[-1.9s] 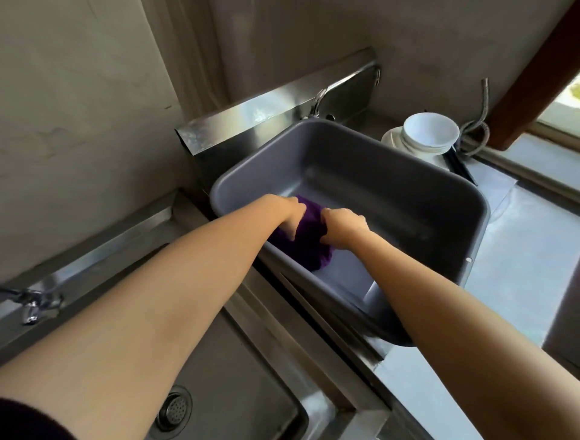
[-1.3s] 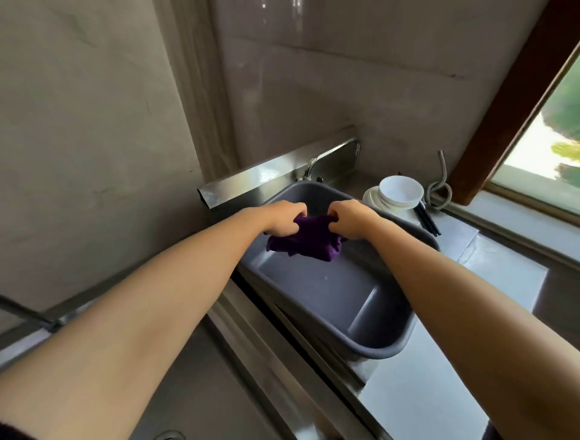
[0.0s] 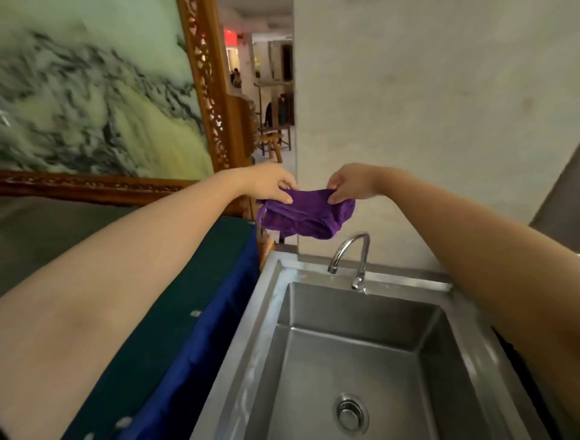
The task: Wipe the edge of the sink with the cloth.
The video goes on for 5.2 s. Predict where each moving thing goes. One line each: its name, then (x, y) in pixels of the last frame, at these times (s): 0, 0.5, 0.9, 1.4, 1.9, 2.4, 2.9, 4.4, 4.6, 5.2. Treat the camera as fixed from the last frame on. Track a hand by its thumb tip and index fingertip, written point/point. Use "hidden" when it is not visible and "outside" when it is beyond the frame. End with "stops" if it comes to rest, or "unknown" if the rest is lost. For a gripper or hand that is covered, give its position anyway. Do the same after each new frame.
purple cloth: (306, 213) (264, 264) (275, 285) (265, 290) (269, 281) (278, 271) (327, 269) (272, 267) (271, 259) (257, 273)
left hand: (292, 201)/(298, 196) (254, 256)/(259, 251) (262, 281)/(266, 276) (258, 301)/(263, 292) (260, 307)/(252, 298) (278, 287)/(270, 273) (279, 287)/(267, 272) (274, 293)/(261, 281) (275, 294)/(261, 283) (271, 292)/(260, 284)
right hand: (330, 199)/(331, 198) (278, 254)/(281, 256) (285, 278)/(284, 277) (268, 296)/(262, 288) (273, 287)/(275, 273) (285, 274)/(283, 265) (324, 278)/(335, 269) (277, 273)/(277, 260) (277, 264)/(276, 250) (263, 268)/(257, 268)

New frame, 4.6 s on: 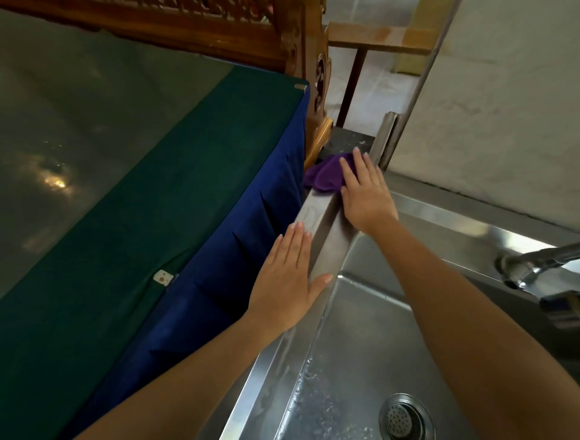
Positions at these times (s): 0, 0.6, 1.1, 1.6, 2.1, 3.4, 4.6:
purple cloth: (331, 173) (299, 200) (290, 232) (264, 276) (217, 362) outside outside
left hand: (332, 269)/(305, 227) (322, 260)/(301, 228) (288, 259)/(278, 231) (261, 369)/(241, 324) outside/(206, 420) outside outside
right hand: (342, 186)/(345, 155) (311, 193)/(301, 188) (293, 237)/(282, 226) (275, 277)/(266, 259) (226, 376)/(224, 340) outside outside

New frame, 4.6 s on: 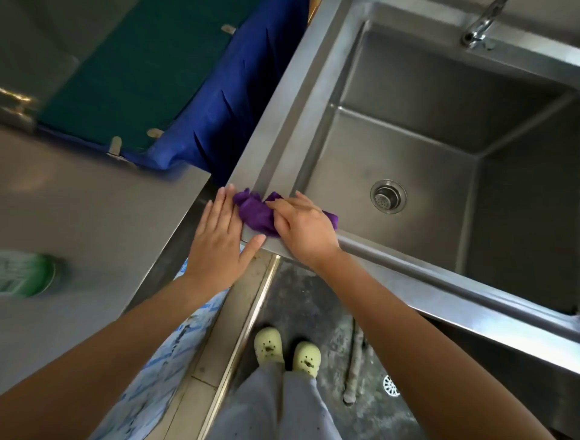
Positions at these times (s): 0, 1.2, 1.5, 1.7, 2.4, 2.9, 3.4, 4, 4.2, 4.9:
purple cloth: (270, 214) (387, 264) (364, 247) (368, 251) (537, 317) (579, 336) outside outside outside outside
left hand: (262, 228)/(237, 198) (322, 254)/(311, 234) (335, 253)/(328, 237) (340, 253)/(332, 235) (442, 302)/(428, 279) (502, 330)/(485, 303) (542, 346)/(515, 313) outside/(554, 308) (569, 344)/(527, 315) (570, 341)/(526, 313)
right hand: (279, 209)/(272, 207) (393, 276)/(399, 261) (360, 266)/(353, 237) (361, 267)/(355, 243) (532, 319)/(521, 308) (578, 333)/(563, 328) outside outside outside outside

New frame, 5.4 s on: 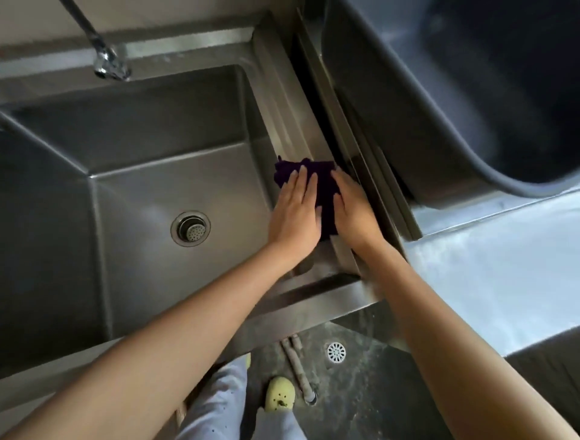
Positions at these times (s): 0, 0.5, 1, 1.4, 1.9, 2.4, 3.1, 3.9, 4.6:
purple cloth: (308, 186) (298, 159) (279, 119) (267, 91) (255, 63) (245, 45) (234, 43) (165, 52) (153, 63)
left hand: (318, 199)/(309, 167) (316, 179)/(308, 151) (288, 132)/(285, 109) (276, 104)/(274, 84) (267, 74)/(264, 56) (260, 57)/(257, 40) (244, 52)/(243, 35) (180, 62)/(174, 47) (159, 61)/(163, 62)
right hand: (336, 192)/(329, 172) (324, 189)/(327, 167) (301, 145)/(308, 122) (290, 113)/(296, 92) (277, 78)/(282, 60) (270, 52)/(275, 40) (266, 56)/(273, 39) (260, 57)/(265, 41) (191, 58)/(196, 51)

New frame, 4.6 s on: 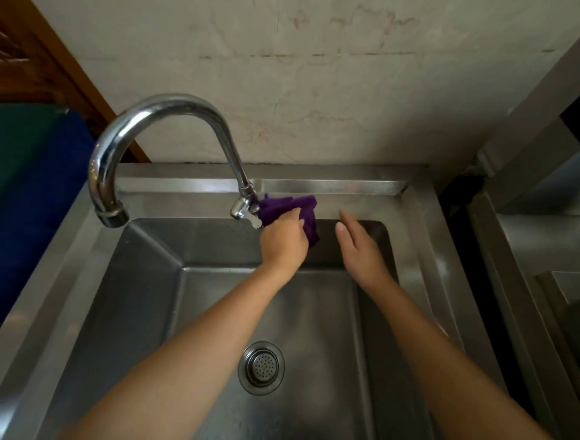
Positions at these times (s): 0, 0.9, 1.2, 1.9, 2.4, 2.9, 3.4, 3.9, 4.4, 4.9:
purple cloth: (290, 214) (301, 198) (305, 182) (258, 185) (301, 189) (242, 187) (283, 190) (265, 189) (308, 192) (376, 208)
left hand: (298, 216)/(299, 212) (244, 123)/(242, 115) (243, 123)/(244, 156) (243, 127)/(239, 161) (244, 128)/(241, 160) (243, 131)/(237, 162) (245, 130)/(242, 160) (247, 131)/(241, 157) (247, 133)/(246, 155) (248, 126)/(252, 158)
right hand: (336, 226)/(340, 209) (299, 213)/(308, 188) (301, 187)/(305, 173) (256, 185)/(236, 176) (300, 193)/(299, 178) (247, 181)/(235, 170) (287, 193)/(268, 184) (270, 185)/(253, 187) (309, 199)/(301, 188) (370, 220)/(379, 209)

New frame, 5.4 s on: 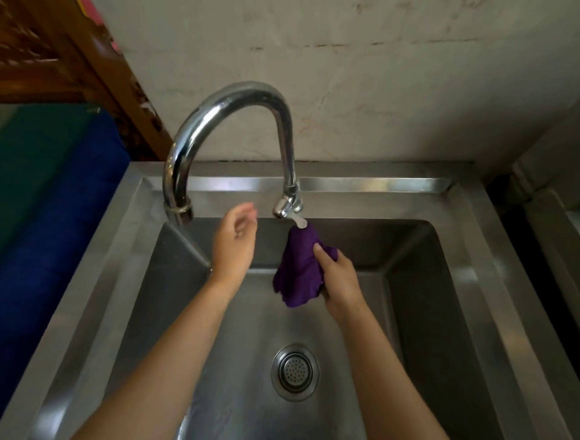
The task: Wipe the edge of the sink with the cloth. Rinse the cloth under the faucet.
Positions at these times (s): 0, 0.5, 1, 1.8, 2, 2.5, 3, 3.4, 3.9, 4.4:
purple cloth: (301, 265) (266, 292) (251, 303) (245, 295) (245, 293) (247, 293) (251, 296) (249, 298) (252, 313) (255, 294)
chrome faucet lever handle: (297, 220) (297, 220) (297, 220) (297, 218) (302, 210) (303, 205) (307, 199) stops
left hand: (256, 218)/(255, 206) (245, 285)/(249, 283) (236, 293)/(245, 287) (222, 288)/(237, 283) (221, 287)/(237, 282) (225, 288)/(240, 282) (237, 288)/(250, 283) (227, 282)/(225, 277) (244, 278)/(258, 293) (248, 286)/(246, 275)
right hand: (312, 247)/(309, 252) (285, 272)/(283, 275) (315, 235)/(294, 245) (283, 205)/(285, 229) (282, 203)/(282, 217) (281, 198)/(281, 217) (272, 273)/(269, 274) (258, 286)/(253, 280) (241, 287)/(250, 290) (264, 276)/(264, 281)

